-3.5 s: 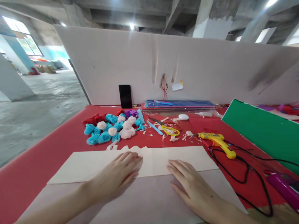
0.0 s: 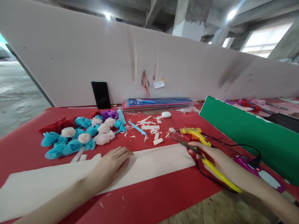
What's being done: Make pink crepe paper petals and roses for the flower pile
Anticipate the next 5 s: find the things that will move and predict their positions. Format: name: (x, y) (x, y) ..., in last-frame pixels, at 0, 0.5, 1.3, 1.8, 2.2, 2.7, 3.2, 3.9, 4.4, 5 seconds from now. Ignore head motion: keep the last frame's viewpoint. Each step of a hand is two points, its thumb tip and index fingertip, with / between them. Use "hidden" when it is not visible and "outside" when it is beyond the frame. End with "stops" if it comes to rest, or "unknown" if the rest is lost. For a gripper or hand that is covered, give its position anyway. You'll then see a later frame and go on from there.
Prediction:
pale pink folded crepe paper: (114, 174) (107, 180) (118, 173) (117, 174) (118, 174) (119, 174) (120, 173) (118, 173) (117, 173) (114, 174)
scissors with yellow and red handles: (203, 156) (205, 165) (218, 169) (212, 168) (210, 169) (208, 168) (208, 165) (205, 167) (201, 166) (197, 167)
left hand: (127, 158)/(132, 160) (113, 162)/(120, 162) (157, 156)/(164, 158) (165, 151)/(161, 156) (170, 152)/(164, 154) (169, 150)/(166, 154) stops
right hand: (198, 162)/(186, 148) (209, 165)/(196, 155) (222, 167)/(206, 159) (213, 167)/(200, 160) (210, 167)/(195, 160) (213, 166)/(196, 160) (214, 161)/(199, 159) (211, 165)/(197, 159) (210, 162)/(196, 161) (208, 164)/(192, 159)

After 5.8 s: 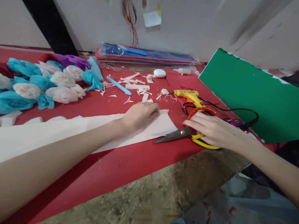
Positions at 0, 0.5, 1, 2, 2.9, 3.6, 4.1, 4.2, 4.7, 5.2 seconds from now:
pale pink folded crepe paper: (84, 137) (85, 136) (83, 136) (83, 137) (85, 136) (85, 137) (80, 137) (75, 137) (70, 139) (74, 141)
scissors with yellow and red handles: (189, 133) (186, 134) (183, 135) (178, 135) (174, 138) (165, 137) (167, 139) (168, 139) (167, 139) (173, 135)
left hand: (156, 112)/(155, 115) (156, 112)/(155, 114) (156, 111)/(155, 114) (157, 112)/(156, 114) (157, 112)/(156, 114) (158, 112)/(156, 113) (156, 111)/(156, 111) (150, 110)/(152, 109) (107, 137)/(127, 133) (115, 138)/(132, 132)
right hand: (199, 129)/(185, 126) (199, 128)/(182, 126) (193, 131)/(179, 127) (191, 131)/(174, 128) (186, 136)/(170, 132) (169, 131)/(164, 132) (173, 137)/(165, 135) (174, 137)/(165, 135) (177, 136)/(166, 135) (184, 131)/(169, 130)

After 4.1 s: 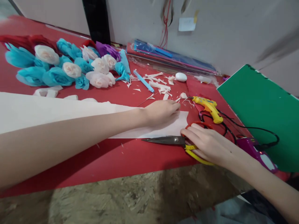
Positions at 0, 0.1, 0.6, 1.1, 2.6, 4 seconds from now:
scissors with yellow and red handles: (184, 141) (184, 141) (183, 141) (188, 139) (181, 140) (175, 142)
left hand: (177, 112)/(175, 112) (172, 111)/(173, 110) (133, 127)/(149, 127) (140, 129)/(154, 128) stops
right hand: (189, 140)/(182, 137) (190, 141)/(182, 137) (194, 141)/(183, 138) (200, 138)/(185, 134) (191, 141)/(177, 133) (181, 136)/(173, 136)

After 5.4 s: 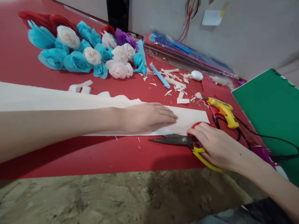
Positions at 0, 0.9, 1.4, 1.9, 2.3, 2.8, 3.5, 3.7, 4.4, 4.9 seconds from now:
scissors with yellow and red handles: (192, 142) (187, 142) (179, 140) (179, 142) (179, 143) (181, 142) (184, 145) (180, 143) (179, 145) (172, 144)
left hand: (167, 124)/(177, 124) (163, 123)/(176, 125) (167, 123)/(176, 124) (166, 123)/(177, 124) (154, 122)/(160, 125) (146, 121)/(155, 124) (153, 125)/(159, 126) stops
right hand: (200, 144)/(188, 135) (194, 141)/(184, 136) (187, 140)/(176, 133) (185, 137)/(177, 136) (185, 136)/(177, 135) (190, 137)/(181, 135) (190, 142)/(179, 135) (187, 140)/(176, 133) (184, 140)/(176, 136) (177, 139)/(170, 135)

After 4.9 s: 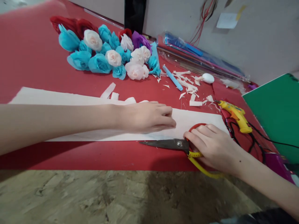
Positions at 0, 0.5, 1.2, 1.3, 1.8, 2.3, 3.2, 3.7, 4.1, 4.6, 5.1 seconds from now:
pale pink folded crepe paper: (146, 122) (146, 121) (146, 121) (146, 121) (146, 121) (146, 122) (134, 120) (131, 121) stops
scissors with yellow and red handles: (187, 146) (186, 149) (178, 151) (179, 151) (169, 147) (167, 150) (168, 149) (163, 147) (156, 144) (158, 145) (148, 143)
left hand: (170, 127)/(174, 126) (169, 127)/(174, 126) (169, 128)/(174, 127) (169, 127)/(174, 127) (168, 128)/(173, 126) (168, 121)/(164, 124) (123, 127)/(136, 126) (122, 124)/(136, 125) (122, 122)/(136, 125) stops
right hand: (194, 142)/(184, 137) (194, 151)/(184, 141) (184, 145)/(178, 143) (185, 148)/(178, 143) (175, 148)/(169, 141) (172, 143)/(168, 142) (176, 145)/(165, 139) (171, 144)/(160, 136) (162, 138)/(154, 135) (164, 141)/(156, 134) (156, 141)/(149, 135)

